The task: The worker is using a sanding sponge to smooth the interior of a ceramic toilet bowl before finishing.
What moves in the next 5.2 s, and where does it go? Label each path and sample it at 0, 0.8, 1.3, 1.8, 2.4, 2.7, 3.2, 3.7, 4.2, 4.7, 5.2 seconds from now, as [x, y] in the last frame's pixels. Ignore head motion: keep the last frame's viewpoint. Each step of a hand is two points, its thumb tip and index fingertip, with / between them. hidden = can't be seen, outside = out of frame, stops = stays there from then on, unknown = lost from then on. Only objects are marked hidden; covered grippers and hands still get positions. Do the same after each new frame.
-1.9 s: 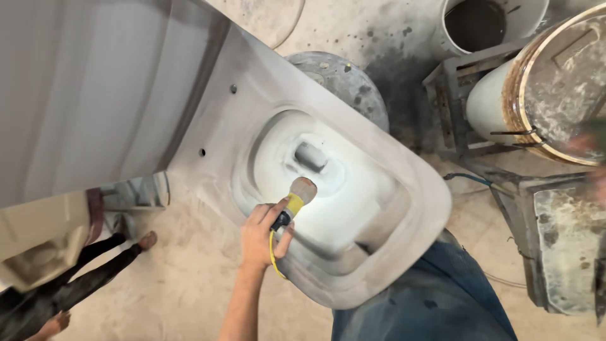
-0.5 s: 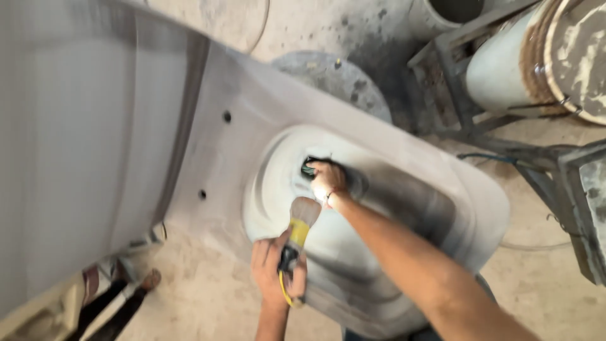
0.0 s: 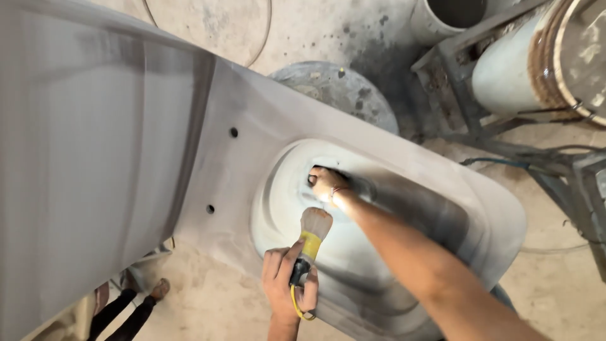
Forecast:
work lamp with yellow tape and cord: [310, 243] [307, 239] [311, 241] [309, 223] [326, 212] [317, 219] [310, 265] [281, 260] [274, 261] [285, 267] [285, 265]
green scouring pad: [313, 177] [314, 176] [323, 179] [324, 168] [432, 161] [423, 176] [322, 169] [315, 157] [322, 156] [320, 167] [318, 149]
left hand: [311, 269]/[299, 240] [308, 276]/[300, 246] [310, 269]/[301, 241] [315, 249]/[308, 221] [328, 227]/[317, 207] [315, 243]/[308, 214] [320, 277]/[304, 253] [296, 275]/[280, 258] [287, 270]/[272, 254] [297, 273]/[283, 255] [297, 278]/[284, 263]
right hand: [314, 183]/[311, 182] [325, 189]/[313, 178] [326, 192]/[318, 182] [333, 187]/[331, 186] [465, 149]/[406, 149] [463, 168]/[390, 155] [332, 176]/[318, 165] [334, 182]/[321, 159] [332, 171]/[325, 157] [328, 172]/[324, 166] [330, 169]/[327, 158]

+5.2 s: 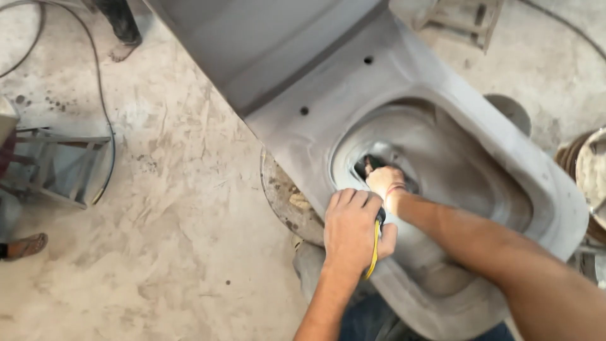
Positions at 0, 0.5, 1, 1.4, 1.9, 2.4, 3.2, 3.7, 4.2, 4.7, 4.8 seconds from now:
work lamp with yellow tape and cord: [380, 214] [377, 207] [381, 208] [378, 206] [371, 203] [375, 209] [369, 207] [367, 211] [358, 205] [359, 209] [361, 210]
left hand: [389, 230]/[380, 211] [386, 224]/[379, 206] [388, 220]/[381, 201] [388, 217]/[380, 198] [384, 224]/[376, 203] [383, 222]/[375, 203] [377, 218]/[369, 202] [375, 226]/[369, 205] [370, 224]/[363, 207] stops
right hand: [374, 187]/[372, 176] [377, 185]/[376, 177] [375, 176]/[371, 162] [376, 177]/[372, 160] [376, 184]/[379, 183] [375, 183]/[376, 184] [373, 178]/[373, 173] [369, 175]/[364, 168] [374, 184]/[375, 182] [371, 185]/[370, 167] [366, 176]/[365, 167]

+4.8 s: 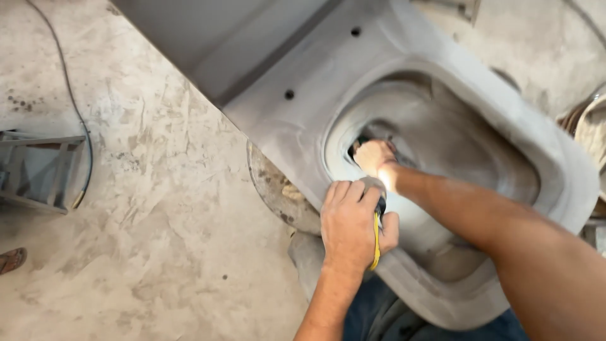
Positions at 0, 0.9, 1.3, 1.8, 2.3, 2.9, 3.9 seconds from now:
work lamp with yellow tape and cord: [379, 197] [368, 187] [372, 191] [372, 196] [375, 196] [372, 192] [384, 195]
left hand: [387, 209]/[378, 189] [383, 209]/[374, 188] [386, 209]/[378, 188] [384, 206]/[374, 188] [387, 211]/[376, 191] [381, 207]/[373, 192] [395, 215]/[389, 197]
right hand: [365, 158]/[364, 148] [370, 163]/[372, 161] [371, 164]/[371, 167] [365, 169]/[365, 167] [360, 164]/[361, 159] [370, 172]/[372, 169] [375, 169]/[374, 162]

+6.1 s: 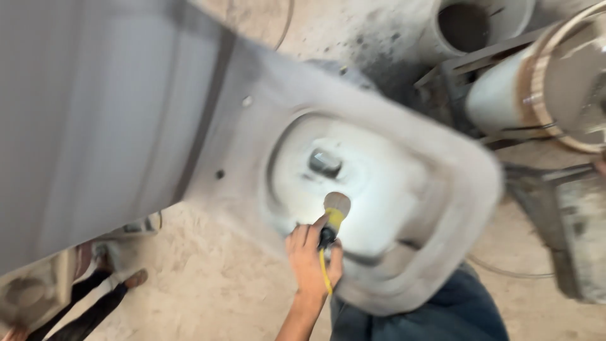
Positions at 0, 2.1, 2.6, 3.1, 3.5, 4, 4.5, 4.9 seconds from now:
work lamp with yellow tape and cord: [332, 219] [290, 222] [275, 220] [258, 238] [261, 253] [254, 252] [301, 218] [319, 194]
yellow-brown sponge: hidden [570, 135] [421, 161] [341, 175] [299, 182] [295, 175] [389, 138] hidden
left hand: [334, 247]/[325, 219] [296, 244]/[281, 224] [279, 243]/[264, 225] [263, 253]/[252, 238] [270, 271]/[258, 255] [259, 272]/[249, 254] [307, 237]/[294, 218] [325, 218]/[312, 196]

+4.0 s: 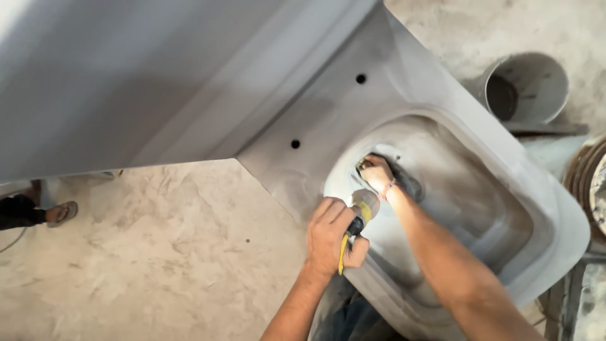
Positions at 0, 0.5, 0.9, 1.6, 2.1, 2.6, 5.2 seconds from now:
work lamp with yellow tape and cord: [362, 214] [416, 200] [438, 184] [425, 192] [363, 205] [343, 197] [389, 175]
yellow-brown sponge: [367, 165] [472, 167] hidden hidden [391, 175] [388, 155] hidden
left hand: [359, 235]/[356, 214] [413, 222]/[410, 197] [433, 211]/[432, 184] [412, 214]/[415, 187] [368, 220]/[360, 201] [349, 208]/[341, 192] [394, 190]/[394, 170]
right hand: [363, 167]/[361, 161] [469, 168]/[467, 167] [563, 160]/[568, 154] outside [409, 191]/[396, 180] [375, 174]/[372, 170] unknown

